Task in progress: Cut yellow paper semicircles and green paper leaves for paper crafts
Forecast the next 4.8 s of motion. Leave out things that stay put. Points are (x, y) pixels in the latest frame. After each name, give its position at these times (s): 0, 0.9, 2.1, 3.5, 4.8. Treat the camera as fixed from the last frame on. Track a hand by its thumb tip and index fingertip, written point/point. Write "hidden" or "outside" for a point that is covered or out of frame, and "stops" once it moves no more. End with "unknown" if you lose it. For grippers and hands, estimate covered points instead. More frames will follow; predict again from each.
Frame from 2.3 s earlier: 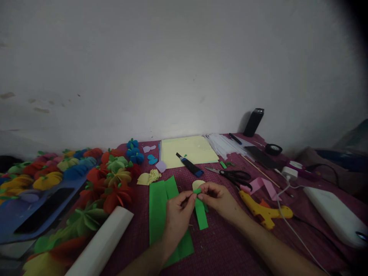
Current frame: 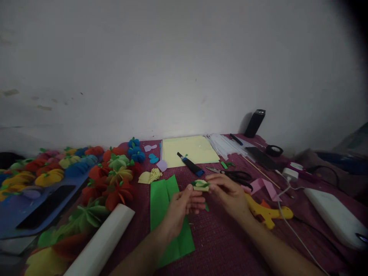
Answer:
green paper strip: (200, 186) (187, 198) (188, 194) (189, 198) (192, 206)
left hand: (193, 185)/(201, 197) (185, 183)/(184, 188) (176, 176)/(189, 180) (189, 184)/(193, 183) (194, 187)/(198, 189)
right hand: (211, 186)/(209, 186) (199, 224)/(193, 227) (199, 217)/(194, 219) (192, 209)/(193, 222) (201, 200)/(202, 205)

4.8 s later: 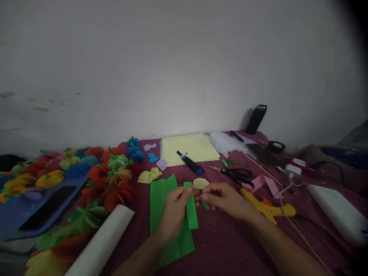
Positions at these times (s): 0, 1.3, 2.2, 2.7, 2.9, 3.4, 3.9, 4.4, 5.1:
black-handled scissors: (229, 172) (229, 172) (232, 172) (218, 170) (199, 192) (204, 205) (221, 182) (217, 199) (213, 206)
green paper strip: (191, 205) (192, 212) (181, 202) (189, 206) (186, 200) (184, 203) (181, 198) (174, 188) (173, 189)
left hand: (193, 187)/(197, 188) (201, 193)/(204, 198) (190, 184)/(192, 190) (192, 189)/(198, 191) (187, 185)/(193, 187) (189, 187)/(195, 193) (184, 180)/(192, 182) (173, 173)/(180, 186) (171, 173)/(179, 182)
right hand: (200, 200)/(201, 204) (213, 179)/(208, 175) (243, 171)/(234, 167) (236, 166)/(239, 164) (214, 184)/(217, 186) (211, 203)/(200, 203) (233, 192)/(216, 190) (237, 197)/(214, 210) (238, 201)/(213, 221)

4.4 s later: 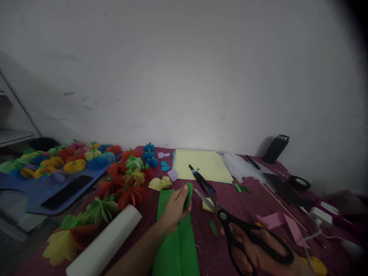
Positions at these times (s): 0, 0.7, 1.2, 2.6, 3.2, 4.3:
black-handled scissors: (232, 223) (226, 230) (225, 231) (228, 227) (234, 223) (234, 222)
green paper strip: (187, 201) (186, 202) (185, 201) (194, 204) (198, 210) (198, 210)
left hand: (189, 185)/(193, 200) (187, 185)/(191, 196) (183, 184)/(187, 195) (194, 192)/(197, 210) (204, 201)/(202, 213) (204, 200)/(206, 210)
right hand: (254, 227)/(226, 236) (255, 232)/(224, 248) (254, 236)/(222, 249) (254, 232)/(222, 241) (257, 230)/(229, 236) (247, 229)/(226, 226)

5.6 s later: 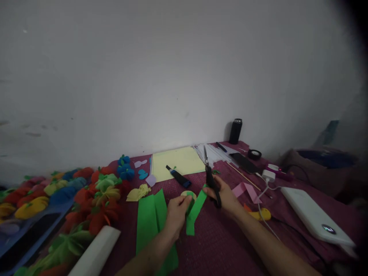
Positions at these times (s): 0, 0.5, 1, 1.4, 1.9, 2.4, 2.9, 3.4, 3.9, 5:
black-handled scissors: (210, 179) (229, 169) (197, 217) (196, 194) (196, 200) (195, 198) (198, 196) (198, 196) (198, 197) (201, 192)
green paper strip: (197, 206) (208, 178) (185, 208) (191, 212) (195, 218) (194, 216) (195, 216) (196, 217) (196, 217) (197, 213)
left hand: (192, 196)/(192, 207) (199, 198)/(199, 196) (188, 203)/(193, 206) (192, 208)/(200, 219) (194, 215)/(199, 226) (195, 214)/(199, 227) (198, 214)/(202, 227) (199, 218)/(203, 224) (198, 218)/(202, 229) (195, 216)/(195, 228)
right hand: (202, 190)/(206, 180) (218, 179)/(227, 167) (193, 221)/(189, 205) (194, 211)/(195, 188) (195, 212)/(191, 194) (193, 211)/(191, 195) (194, 210)/(194, 193) (194, 211)/(193, 195) (194, 211)/(194, 196) (198, 205)/(198, 189)

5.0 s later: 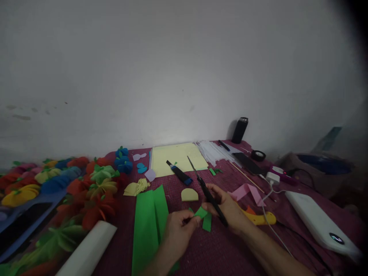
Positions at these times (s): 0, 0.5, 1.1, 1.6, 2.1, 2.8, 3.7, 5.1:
black-handled scissors: (206, 192) (207, 191) (203, 196) (197, 191) (201, 180) (187, 195) (194, 188) (195, 186)
green paper strip: (200, 214) (196, 208) (189, 215) (189, 216) (188, 217) (190, 216) (190, 208) (190, 207)
left hand: (198, 217)/(197, 230) (189, 208)/(189, 217) (185, 206)/(187, 211) (185, 208)/(185, 213) (182, 208)/(184, 214) (187, 206)/(186, 212) (188, 201)/(188, 214) (191, 205)/(187, 218)
right hand: (202, 206)/(203, 188) (202, 205)/(203, 190) (199, 206)/(200, 191) (198, 203)/(199, 188) (194, 193)/(196, 176) (190, 205)/(185, 194) (190, 198)/(190, 186) (191, 197)/(191, 185)

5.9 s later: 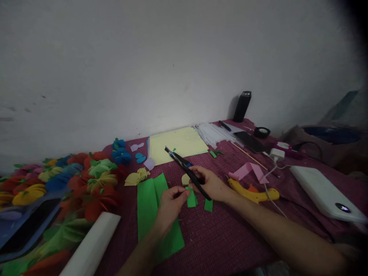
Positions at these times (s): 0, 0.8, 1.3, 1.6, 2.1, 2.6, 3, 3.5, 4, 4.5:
black-handled scissors: (193, 177) (205, 160) (200, 172) (192, 185) (187, 190) (193, 191) (190, 191) (190, 191) (195, 180) (194, 182)
green paper strip: (191, 198) (185, 196) (188, 199) (187, 201) (184, 205) (187, 202) (189, 205) (191, 206) (188, 198) (188, 200)
left hand: (191, 191)/(189, 198) (185, 189)/(184, 197) (185, 193)/(185, 202) (184, 194)/(185, 204) (181, 201)/(183, 204) (184, 198)/(185, 206) (187, 197)/(189, 204) (192, 207)/(194, 201) (192, 201)/(188, 201) (191, 200)/(191, 203)
right hand: (189, 186)/(187, 172) (200, 162)/(203, 168) (196, 178)/(196, 172) (199, 189)/(193, 182) (194, 193)/(186, 186) (195, 202)/(191, 194) (193, 201)/(190, 194) (194, 201)/(191, 194) (194, 191)/(193, 183) (193, 195)/(192, 185)

